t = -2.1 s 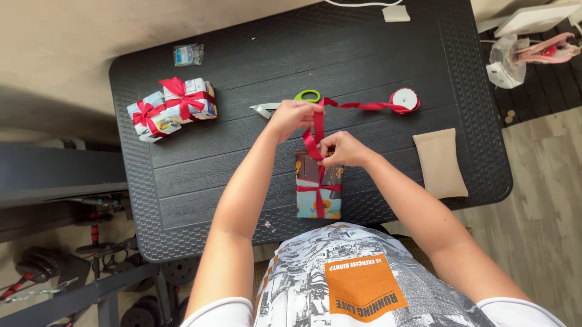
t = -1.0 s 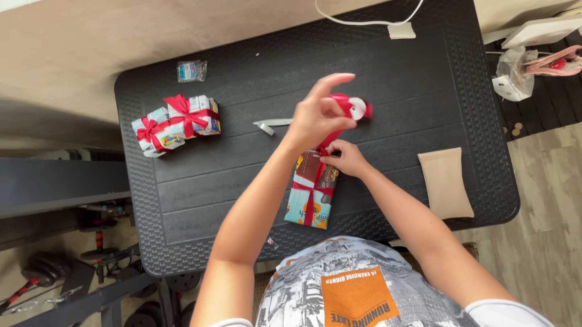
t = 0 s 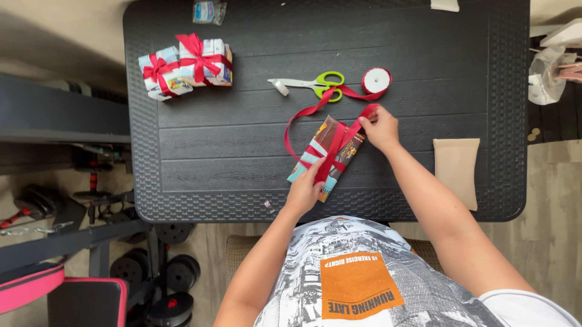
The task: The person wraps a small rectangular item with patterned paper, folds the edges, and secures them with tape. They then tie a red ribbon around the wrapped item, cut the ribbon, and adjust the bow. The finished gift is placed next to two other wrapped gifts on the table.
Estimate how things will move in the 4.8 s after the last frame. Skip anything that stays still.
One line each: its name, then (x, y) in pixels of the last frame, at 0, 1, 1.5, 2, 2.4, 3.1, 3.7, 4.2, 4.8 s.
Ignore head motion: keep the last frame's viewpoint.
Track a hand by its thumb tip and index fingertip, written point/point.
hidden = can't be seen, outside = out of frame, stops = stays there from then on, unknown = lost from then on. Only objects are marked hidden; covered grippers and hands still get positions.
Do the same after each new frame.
flat gift in brown and blue patterned paper: (326, 158) (317, 160) (311, 161) (314, 155) (312, 154) (307, 156) (309, 156) (332, 155) (336, 165)
white spool of red ribbon: (376, 82) (451, 77) (457, 70) stops
red satin ribbon: (336, 150) (324, 150) (315, 160) (322, 159) (317, 162) (311, 168) (313, 166) (331, 153) (338, 159)
left hand: (322, 185)/(323, 156) (315, 184)/(319, 159) (315, 181)/(319, 161) (315, 180)/(318, 158) (313, 188)/(318, 179) (315, 208)/(320, 187) (315, 210)/(320, 190) (320, 145)/(321, 144) (348, 129)/(347, 125)
right hand: (360, 118)/(369, 116) (438, 94)/(433, 81) (318, 158)/(313, 155) (336, 161)/(343, 150) (326, 148)/(333, 135) (319, 148)/(321, 142) (319, 162)/(319, 150) (334, 155)/(335, 148) (340, 164)/(346, 155)

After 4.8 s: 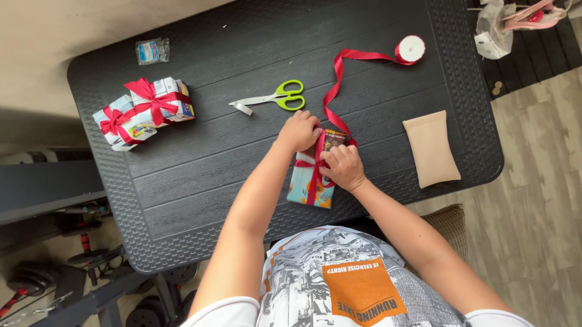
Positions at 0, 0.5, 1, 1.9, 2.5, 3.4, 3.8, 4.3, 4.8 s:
flat gift in brown and blue patterned paper: (317, 168) (304, 183) (295, 179) (289, 177) (284, 179) (294, 183) stops
red satin ribbon: (318, 162) (303, 175) (289, 175) (289, 173) (285, 175) (294, 181) (294, 181) (302, 181) (303, 181)
left hand: (320, 131)/(318, 126) (292, 142)/(292, 143) (285, 184)/(286, 171) (282, 174)/(278, 172) (278, 175)/(275, 167) (283, 184)/(279, 185) (281, 184)/(274, 187) (299, 189)/(297, 187) (298, 185)/(300, 182)
right hand: (321, 167)/(324, 157) (306, 176)/(304, 166) (293, 175)/(288, 169) (298, 174)/(303, 173) (298, 176)/(301, 175) (313, 184)/(318, 184) (313, 184)/(320, 185) stops

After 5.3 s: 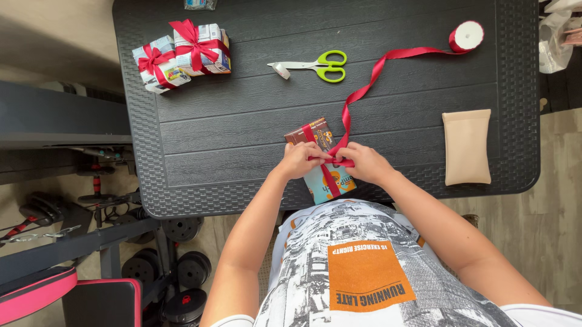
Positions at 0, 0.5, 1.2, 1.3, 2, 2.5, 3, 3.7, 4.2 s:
red satin ribbon: (332, 158) (326, 156) (324, 154) stops
left hand: (320, 163)/(328, 161) (323, 163)/(320, 151) (319, 156)/(318, 153) (319, 155)/(319, 152) (319, 155)/(319, 154) (319, 157)/(317, 154) (324, 160)/(317, 155) (320, 155)/(317, 150) (320, 153)/(317, 150)
right hand: (345, 169)/(339, 159) (339, 149)/(342, 148) (338, 165)/(340, 164) (337, 157)/(333, 144) (324, 147)/(324, 147) stops

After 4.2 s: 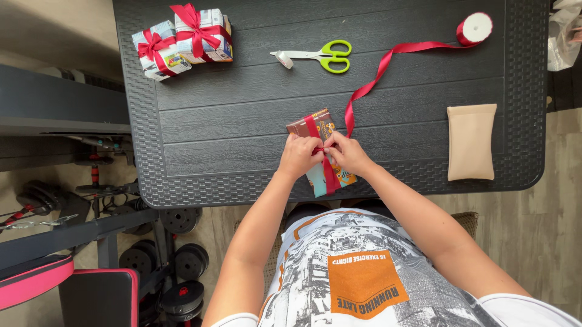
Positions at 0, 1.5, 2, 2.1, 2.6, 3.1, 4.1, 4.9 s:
right hand: (326, 149)/(328, 148) (328, 150)/(326, 147) (328, 150)/(326, 146) (328, 149)/(326, 144) (326, 150)/(326, 143) (329, 144)/(330, 141) (331, 171)/(334, 159) (333, 169)/(335, 164)

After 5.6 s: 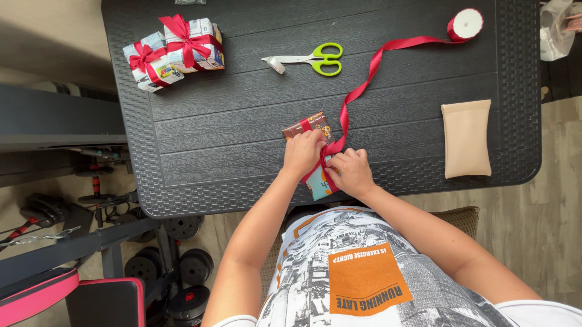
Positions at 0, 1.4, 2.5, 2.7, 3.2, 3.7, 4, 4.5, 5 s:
green-handled scissors: (309, 59) (309, 59) (309, 59) (308, 56) (330, 79) (327, 187) (320, 180) (311, 175) (310, 174)
small roll of clear tape: (276, 65) (276, 65) (276, 65) (276, 65) (270, 63) (265, 62) stops
left hand: (324, 143)/(320, 142) (314, 158)/(311, 149) (291, 148)/(279, 138) (285, 155)/(273, 147) (285, 144)/(270, 132) (282, 146)/(264, 131) stops
right hand: (327, 170)/(330, 168) (331, 167)/(337, 168) (336, 92)/(333, 85) (330, 67)/(327, 52) (344, 95)/(346, 88) (342, 198)/(344, 204) (332, 190)/(334, 200) (319, 185)/(323, 194) (316, 186)/(322, 195)

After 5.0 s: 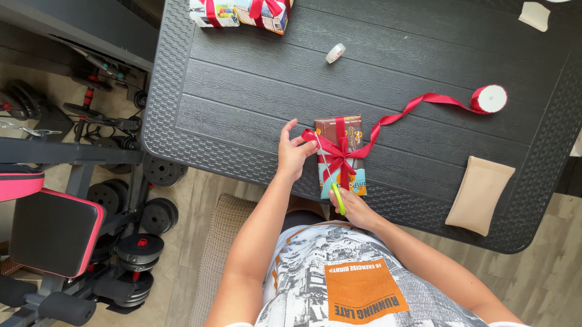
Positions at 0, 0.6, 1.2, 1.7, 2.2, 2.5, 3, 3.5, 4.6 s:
green-handled scissors: (332, 179) (331, 177) (330, 172) (364, 146) (400, 125) stops
left hand: (314, 142)/(296, 121) (315, 144)/(296, 121) (315, 146)/(297, 122) (301, 135)/(290, 126) (332, 137)/(332, 122) (327, 129)/(332, 117) (318, 132)/(324, 121) (319, 145)/(324, 130) (318, 136)/(316, 127)
right hand: (331, 192)/(332, 201) (331, 186)/(333, 198) (329, 182)/(333, 196) (368, 158)/(369, 158) (402, 141)/(415, 134) (369, 146)/(386, 140) (454, 135)/(463, 130) (357, 183)/(364, 148) (354, 193)/(364, 165)

